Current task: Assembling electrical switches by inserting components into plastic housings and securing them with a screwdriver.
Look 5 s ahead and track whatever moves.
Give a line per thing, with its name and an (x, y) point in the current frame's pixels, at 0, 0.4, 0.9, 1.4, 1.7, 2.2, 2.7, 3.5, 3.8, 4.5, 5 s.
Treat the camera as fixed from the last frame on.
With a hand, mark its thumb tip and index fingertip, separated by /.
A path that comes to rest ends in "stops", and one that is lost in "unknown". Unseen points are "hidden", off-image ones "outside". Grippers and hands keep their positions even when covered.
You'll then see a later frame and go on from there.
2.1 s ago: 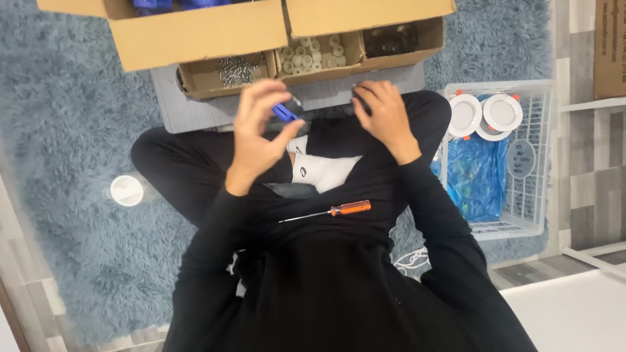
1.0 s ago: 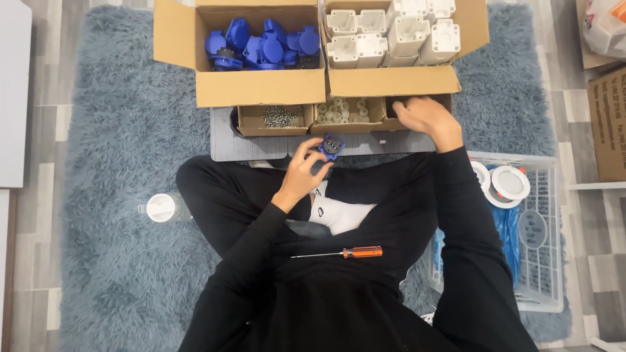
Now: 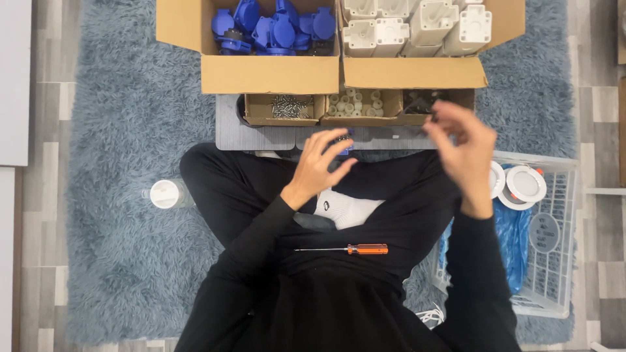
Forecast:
black rubber gasket: (433, 116) (364, 176) (354, 153) (347, 136) (346, 134) (346, 138) (345, 139) (345, 139) (342, 143) (341, 146) (332, 151)
left hand: (355, 159)/(354, 140) (354, 174)/(358, 173) (344, 156)/(346, 157) (338, 140)/(341, 139) (337, 140)/(341, 139) (339, 143)/(341, 142) (338, 144)/(338, 145) (343, 153)/(338, 143) (349, 155)/(336, 130) (351, 156)/(336, 132) (347, 164)/(334, 132)
right hand: (425, 123)/(434, 105) (372, 176)/(374, 164) (363, 157)/(361, 154) (358, 139)/(354, 137) (357, 139)/(353, 136) (354, 142)/(352, 140) (354, 144)/(353, 144) (356, 145)/(354, 147) (355, 147)/(352, 147) (354, 150)/(351, 149) (383, 117)/(383, 119)

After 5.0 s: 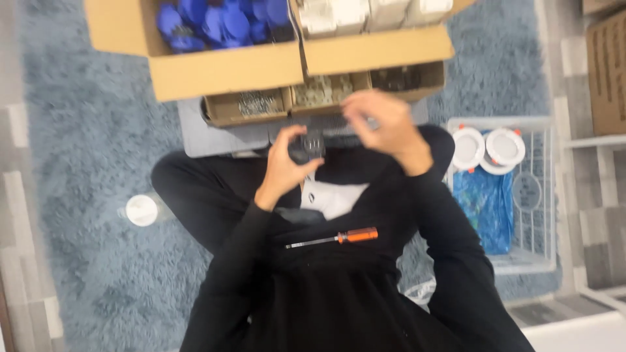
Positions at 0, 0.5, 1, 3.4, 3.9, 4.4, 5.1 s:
blue socket with flip lid: (310, 147) (288, 171) (280, 167) (319, 177) (319, 176) (321, 176) (328, 173)
black rubber gasket: (305, 151) (288, 175) hidden hidden hidden hidden hidden
white plastic housing: (389, 12) outside (349, 116) (322, 179) (322, 179) (323, 179) (322, 164)
left hand: (322, 162)/(304, 130) (298, 192)/(271, 164) (294, 182)/(275, 151) unknown
right hand: (348, 111)/(348, 114) outside (354, 133)/(359, 127) (318, 195)/(333, 160) (320, 195)/(334, 160) (322, 195)/(336, 160) (326, 191)/(342, 156)

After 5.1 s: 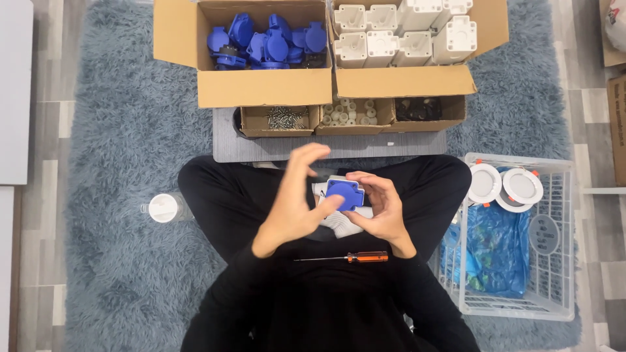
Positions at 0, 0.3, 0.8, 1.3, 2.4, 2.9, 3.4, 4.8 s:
blue socket with flip lid: (344, 195) (330, 197) (319, 195) (308, 193) (307, 192) (303, 187) (300, 186) (318, 206)
white plastic housing: (339, 186) (339, 190) (326, 188) (319, 185) (319, 186) (317, 182) (313, 181) (320, 191)
small white round plug: hidden hidden hidden hidden hidden (360, 130) (335, 181) (336, 193)
left hand: (342, 201)/(330, 154) (346, 202)/(333, 164) (337, 207)/(328, 175) (326, 196)/(318, 173) (324, 191)/(317, 173) (320, 184)/(315, 169) (316, 182)/(310, 166) (342, 214)/(323, 184)
right hand: (340, 212)/(360, 181) (333, 212)/(346, 186) (325, 214)/(329, 180) (356, 118)/(356, 115) (342, 105)/(345, 106) (359, 140)/(355, 120) (339, 187)/(335, 178) (335, 199)/(337, 192)

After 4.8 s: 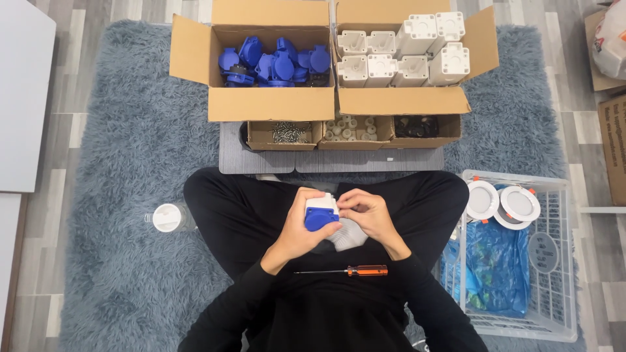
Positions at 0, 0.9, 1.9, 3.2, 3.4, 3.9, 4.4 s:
blue socket with flip lid: (320, 218) (320, 205) (320, 176) (331, 161) stops
white plastic housing: (322, 204) (322, 194) (322, 169) (330, 168) stops
small white round plug: (337, 207) (337, 196) (334, 166) hidden hidden hidden hidden
orange-handled screwdriver: (350, 271) (350, 271) (350, 271) (350, 271) (358, 272) (362, 270) (340, 251)
left hand: (343, 226)/(325, 197) (341, 214)/(327, 185) (331, 190)/(322, 159) (343, 176)/(329, 148) (343, 177)/(329, 148) (340, 175)/(319, 146) (330, 219)/(333, 208)
right hand: (337, 213)/(338, 206) (344, 200)/(340, 194) (314, 276)/(306, 268) (306, 277)/(303, 268) (295, 280)/(294, 268) (317, 271)/(317, 268) (336, 225)/(332, 222)

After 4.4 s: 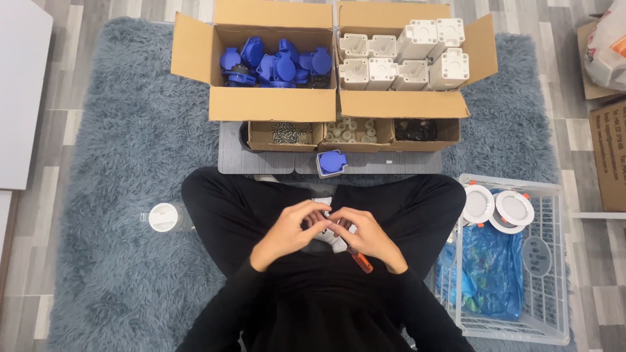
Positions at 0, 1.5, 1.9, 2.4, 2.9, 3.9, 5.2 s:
orange-handled screwdriver: (352, 252) (358, 173) (338, 135) (318, 135) (348, 136) (368, 138) (371, 146)
left hand: (327, 221)/(330, 210) (298, 193)/(297, 174) (307, 197)/(313, 191) (303, 196)/(307, 190) (277, 151)/(274, 140) (289, 133)/(289, 128) (293, 139)/(295, 135)
right hand: (333, 227)/(329, 224) (389, 170)/(405, 149) (361, 136)/(377, 122) (324, 134)/(337, 123) (371, 134)/(384, 124) (402, 135)/(413, 126) (405, 144)/(418, 134)

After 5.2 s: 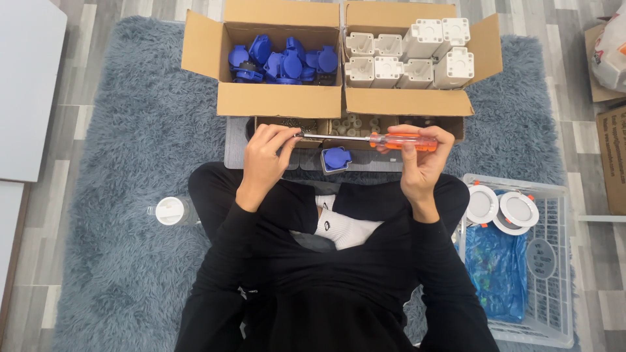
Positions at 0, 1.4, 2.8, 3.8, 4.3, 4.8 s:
orange-handled screwdriver: (375, 141) (373, 118) (359, 117) (353, 119) (353, 122) (353, 126)
small metal screw: (298, 135) (342, 145) hidden hidden hidden hidden
left hand: (298, 135)/(300, 131) (338, 170)/(336, 154) stops
right hand: (409, 140)/(421, 131) (380, 114)/(394, 77) (345, 108)/(358, 75) (358, 124)/(342, 80) (337, 115)/(347, 83) (352, 127)/(341, 88)

